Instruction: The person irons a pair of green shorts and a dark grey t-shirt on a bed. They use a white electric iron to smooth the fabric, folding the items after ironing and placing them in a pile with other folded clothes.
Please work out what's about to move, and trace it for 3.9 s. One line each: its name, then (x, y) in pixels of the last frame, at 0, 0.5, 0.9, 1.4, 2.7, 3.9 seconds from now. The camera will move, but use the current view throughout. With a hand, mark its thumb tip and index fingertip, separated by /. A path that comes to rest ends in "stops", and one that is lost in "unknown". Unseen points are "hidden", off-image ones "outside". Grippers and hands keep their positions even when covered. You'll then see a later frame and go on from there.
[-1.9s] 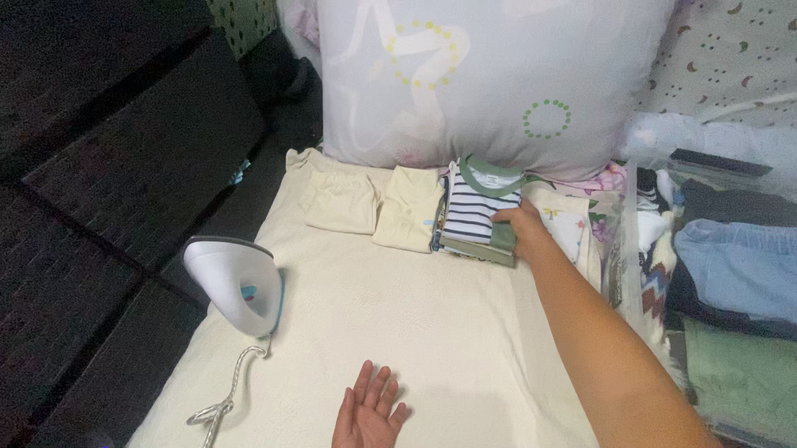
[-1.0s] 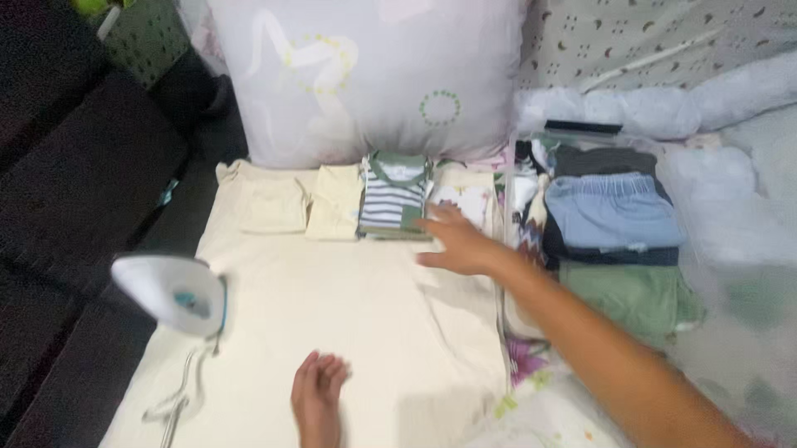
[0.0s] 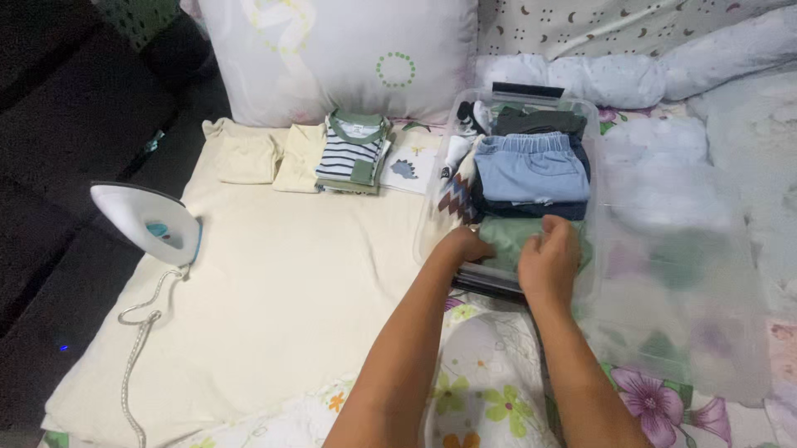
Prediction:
green shorts: (513, 244) (522, 233) (518, 231) (445, 198) (247, 279) (282, 297)
left hand: (494, 255)/(480, 251) (496, 215)/(493, 218) (481, 219)/(477, 229) (450, 263)/(420, 216) (178, 252)/(180, 241) (250, 344)/(249, 356)
right hand: (536, 236)/(549, 221) (516, 235)/(539, 221) (545, 221)/(548, 223) (461, 185)/(484, 133) (316, 189)/(310, 195) (321, 291)/(313, 272)

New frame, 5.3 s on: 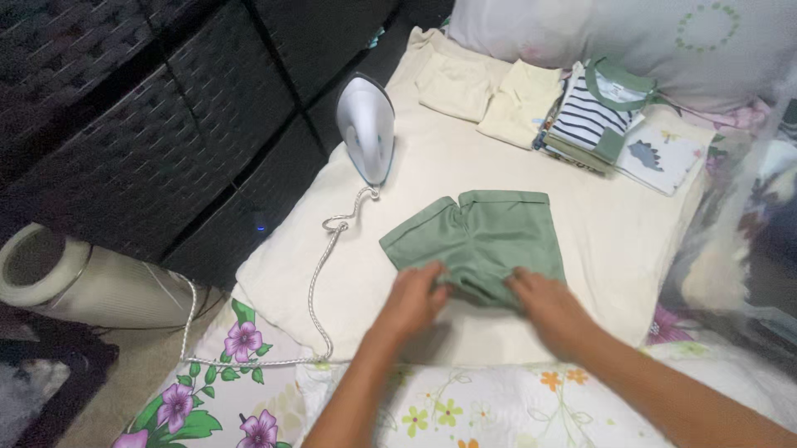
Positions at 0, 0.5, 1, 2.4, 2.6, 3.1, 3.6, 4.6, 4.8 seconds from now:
green shorts: (476, 246) (558, 267) (509, 253) (437, 215) (422, 223) (418, 246) stops
white electric iron: (366, 129) (366, 129) (366, 129) (366, 129) (366, 129) (352, 124) (426, 153) (441, 254) (437, 229)
left hand: (446, 289)/(441, 270) (455, 190)/(449, 180) (478, 237)/(469, 240) (408, 244)/(398, 243) (416, 244)/(407, 251) (353, 232)/(341, 243) (356, 277)/(363, 297) (411, 300)/(400, 322) (408, 297)/(402, 310)
right hand: (530, 308)/(506, 281) (643, 190)/(636, 184) (570, 264)/(570, 275) (424, 224)/(422, 211) (421, 204)/(416, 184) (356, 167)/(364, 148) (438, 132)/(440, 147) (443, 221)/(451, 237) (434, 188)/(442, 207)

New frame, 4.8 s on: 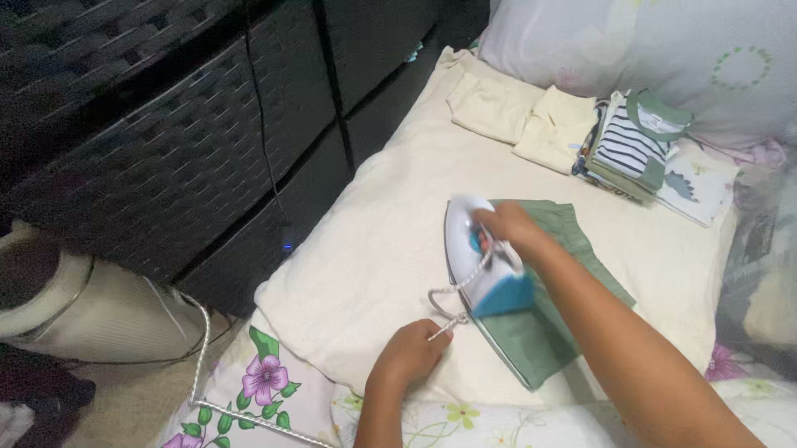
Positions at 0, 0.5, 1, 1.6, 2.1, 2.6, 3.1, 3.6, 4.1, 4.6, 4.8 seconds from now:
green shorts: (542, 292) (542, 292) (542, 292) (542, 292) (542, 292) (537, 275) (523, 274) stops
white electric iron: (484, 258) (484, 263) (473, 255) (563, 327) (575, 329) (575, 344) (550, 355) (538, 346) (555, 348) (574, 352) (556, 349)
left hand: (448, 331)/(438, 344) (444, 328)/(436, 334) (440, 331)/(435, 333) (457, 359)/(448, 379) (459, 301)/(462, 297) (461, 300)/(449, 301) (443, 270)/(438, 268) (415, 233)/(420, 225) (434, 314)/(433, 310) (483, 345)/(484, 318) (487, 355)/(482, 322)
right hand: (473, 214)/(480, 234) (475, 225)/(483, 248) (461, 219)/(465, 237) (552, 317)/(553, 307) (567, 321)/(568, 315) (574, 355)/(562, 335) (541, 353)/(536, 346) (522, 336)/(521, 330) (549, 341)/(550, 332) (563, 339)/(564, 335) (546, 337)/(546, 332)

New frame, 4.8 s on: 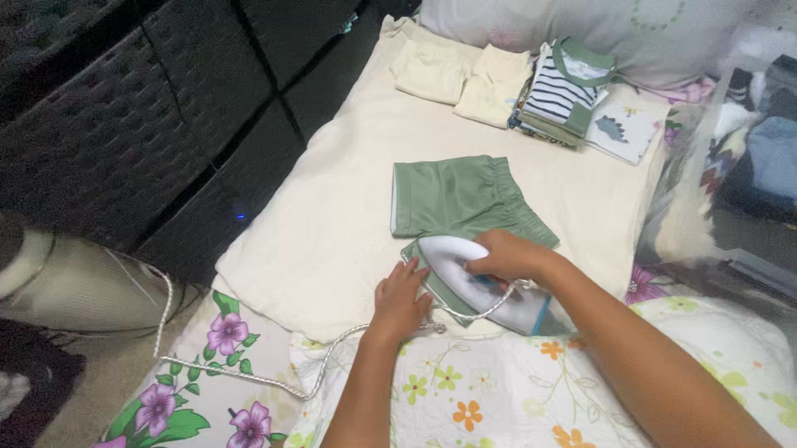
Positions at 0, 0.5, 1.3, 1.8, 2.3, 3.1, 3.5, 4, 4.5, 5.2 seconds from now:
white electric iron: (481, 283) (527, 278) (534, 279) (524, 281) (504, 286) (495, 291) (489, 289) (495, 294) (498, 289) (533, 285)
right hand: (470, 272)/(475, 270) (515, 258)/(522, 265) (523, 261)/(534, 269) (512, 261)/(520, 267) (491, 274)/(495, 272) (481, 291)/(479, 283) (475, 283)/(479, 274) (489, 291)/(486, 284) (488, 277)/(490, 271) (518, 266)/(523, 266)

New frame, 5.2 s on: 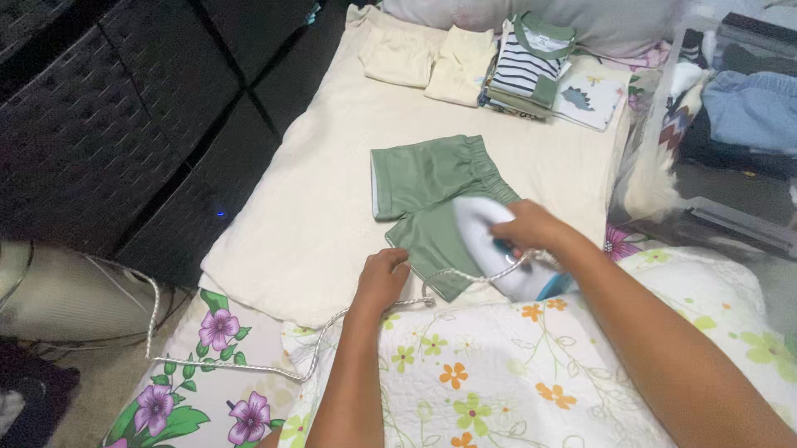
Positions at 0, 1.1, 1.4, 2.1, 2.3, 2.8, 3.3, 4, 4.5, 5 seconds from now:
white electric iron: (507, 249) (498, 243) (466, 254) (445, 261) (448, 263) (453, 269) (454, 265) (514, 244) stops
left hand: (405, 262)/(404, 251) (408, 264)/(411, 258) (406, 258)/(406, 255) (360, 245)/(359, 238) (359, 243)/(359, 237) (355, 242)/(356, 236) (357, 239)/(358, 232) (417, 273)/(416, 253) (417, 272)/(416, 253) (410, 262)/(411, 248)
right hand: (491, 232)/(497, 233) (494, 234)/(497, 232) (456, 246)/(464, 242) (433, 256)/(436, 250) (438, 262)/(438, 258) (446, 273)/(443, 265) (446, 262)/(449, 255) (501, 226)/(513, 231) stops

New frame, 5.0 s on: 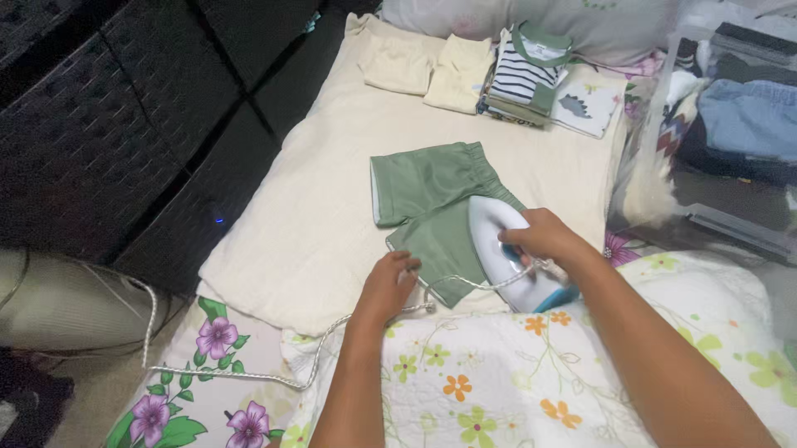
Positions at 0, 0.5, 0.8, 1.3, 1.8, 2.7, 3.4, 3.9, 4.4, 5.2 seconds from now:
green shorts: (447, 214) (447, 214) (447, 214) (447, 214) (447, 214) (447, 214) (447, 214) (445, 208) (429, 189) (361, 213)
white electric iron: (516, 254) (455, 263) (467, 267) (446, 272) (453, 279) (522, 258) (541, 236) (555, 232) (559, 226) (552, 228)
left hand: (412, 272)/(412, 258) (359, 250)/(360, 236) (357, 249)/(357, 237) (357, 249)/(356, 238) (355, 250)/(356, 239) (427, 288)/(426, 269) (404, 254)/(403, 236) (460, 267)/(467, 236) (395, 208)/(400, 203) (386, 223)/(389, 215)
right hand: (500, 236)/(510, 242) (445, 256)/(449, 252) (459, 263)/(460, 261) (437, 268)/(433, 260) (454, 280)/(447, 270) (509, 241)/(520, 249) (535, 213)/(541, 225) (548, 205)/(550, 209) (551, 205)/(552, 208) (543, 207)/(545, 214)

